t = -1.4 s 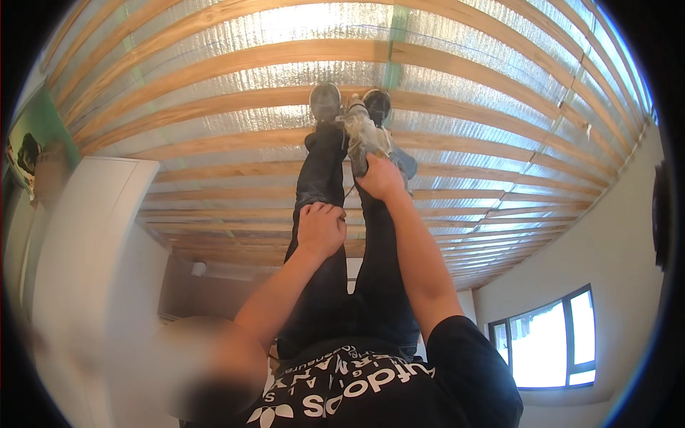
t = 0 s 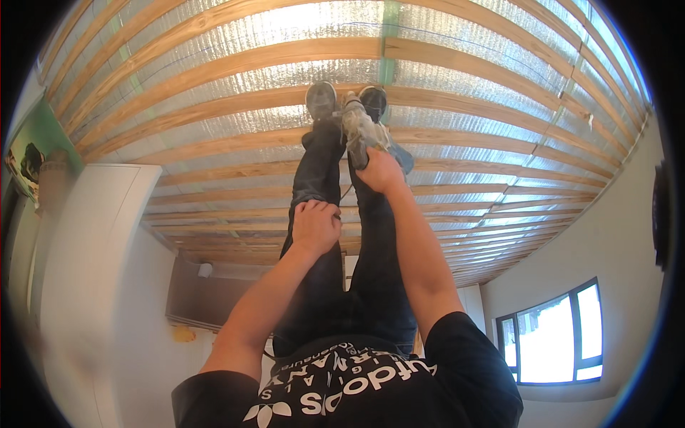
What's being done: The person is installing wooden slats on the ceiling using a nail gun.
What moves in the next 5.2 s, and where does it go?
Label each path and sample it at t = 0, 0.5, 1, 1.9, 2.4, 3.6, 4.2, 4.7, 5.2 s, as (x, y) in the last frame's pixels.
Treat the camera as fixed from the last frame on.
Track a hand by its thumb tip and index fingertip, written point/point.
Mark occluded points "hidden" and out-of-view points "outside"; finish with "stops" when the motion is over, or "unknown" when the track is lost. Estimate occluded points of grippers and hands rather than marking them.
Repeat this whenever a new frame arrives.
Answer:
gray and blue corded hammer drill: (367, 136) (366, 139) (368, 135) (371, 142) (381, 158) (370, 108) (365, 94) (363, 89) (358, 85)
left hand: (332, 217)/(336, 215) (333, 217)/(336, 215) (334, 215)/(338, 214) (338, 211)/(339, 210) (342, 208)/(343, 207) (315, 176)/(319, 173) (316, 173)/(318, 171) (317, 172)/(321, 170) (325, 171)/(328, 168)
right hand: (358, 170)/(366, 159) (354, 173)/(363, 163) (358, 170)/(366, 157) (356, 178)/(363, 167) (373, 198)/(381, 183) (365, 158)/(378, 141) (357, 143)/(369, 125) (357, 137)/(367, 121) (350, 129)/(361, 118)

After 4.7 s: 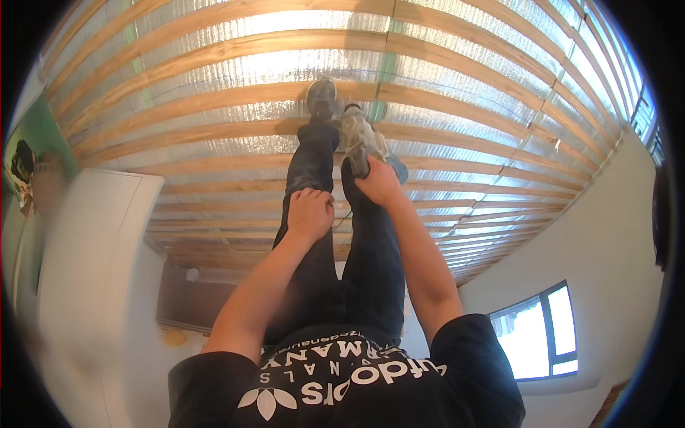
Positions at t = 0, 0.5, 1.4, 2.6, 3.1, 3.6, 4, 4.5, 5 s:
left hand: (328, 203)/(330, 202) (333, 203)/(335, 201) (340, 200)/(342, 198) stops
right hand: (358, 179)/(365, 166) (353, 172)/(360, 163) (352, 172)/(360, 164) (354, 165)/(361, 157) stops

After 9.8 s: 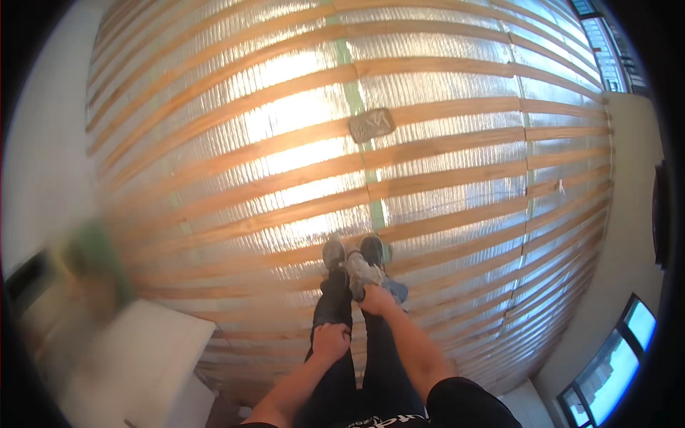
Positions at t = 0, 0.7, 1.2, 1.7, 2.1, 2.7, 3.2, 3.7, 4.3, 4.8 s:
gray and blue corded hammer drill: (367, 276) (370, 276) (374, 281) (379, 291) (387, 303) (481, 294) (515, 239) (483, 237) (465, 233) (463, 228)
left hand: (347, 333)/(349, 333) (341, 336)/(343, 332) (339, 337)/(342, 337) (337, 330)/(338, 331) (336, 329)/(337, 329) (328, 309)/(329, 308) (329, 316)/(328, 313) (339, 321)/(339, 320) (344, 324)/(347, 322) (356, 319)/(357, 318)
right hand: (360, 304)/(367, 293) (358, 301)/(363, 294) (358, 305)/(361, 298) (353, 312)/(357, 305) (363, 327)/(368, 317) (462, 319)/(468, 306) (498, 264)/(502, 252) (466, 265)/(467, 255) (445, 260)/(446, 253) (456, 308)/(460, 293)

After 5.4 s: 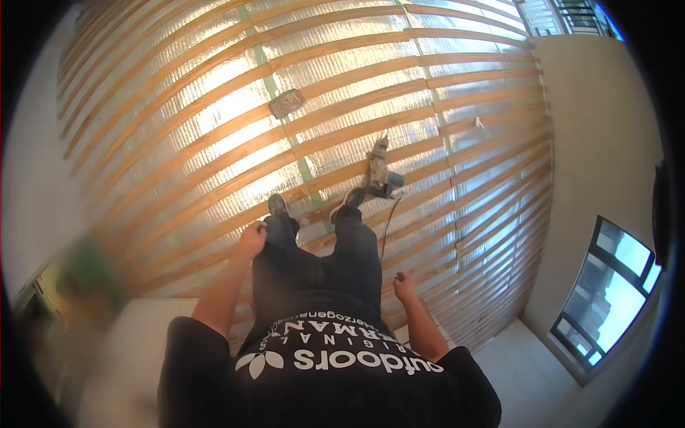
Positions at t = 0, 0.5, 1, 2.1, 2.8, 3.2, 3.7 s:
left hand: (263, 228)/(263, 225) (214, 240)/(212, 236) (262, 209)/(258, 210) outside outside outside outside
right hand: (393, 279)/(396, 272) (388, 292)/(393, 289) (438, 177)/(438, 172) outside outside outside outside

